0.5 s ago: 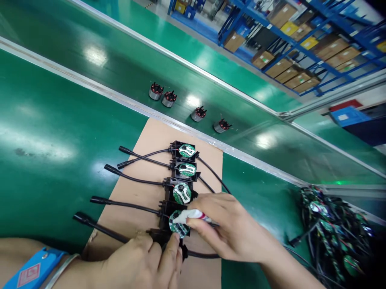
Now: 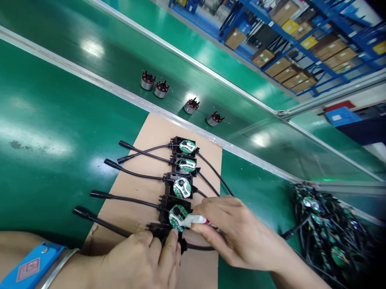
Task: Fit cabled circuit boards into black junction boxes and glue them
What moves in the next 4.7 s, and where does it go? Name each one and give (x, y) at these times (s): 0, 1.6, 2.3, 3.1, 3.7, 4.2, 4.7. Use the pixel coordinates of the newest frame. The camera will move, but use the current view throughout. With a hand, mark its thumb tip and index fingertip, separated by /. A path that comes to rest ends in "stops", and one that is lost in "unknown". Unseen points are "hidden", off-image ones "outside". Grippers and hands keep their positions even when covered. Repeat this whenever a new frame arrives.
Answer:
white glue tube: (198, 220) (179, 261) (189, 266) (214, 285) (265, 199) (281, 179) (281, 180)
left hand: (171, 260)/(177, 247) outside/(164, 286) outside outside outside outside/(167, 280) (131, 259)/(133, 264)
right hand: (197, 226)/(196, 227) (177, 265)/(181, 268) (189, 269)/(190, 272) (212, 280)/(208, 277) (266, 191)/(258, 196) (266, 181)/(259, 178) (204, 268)/(198, 270)

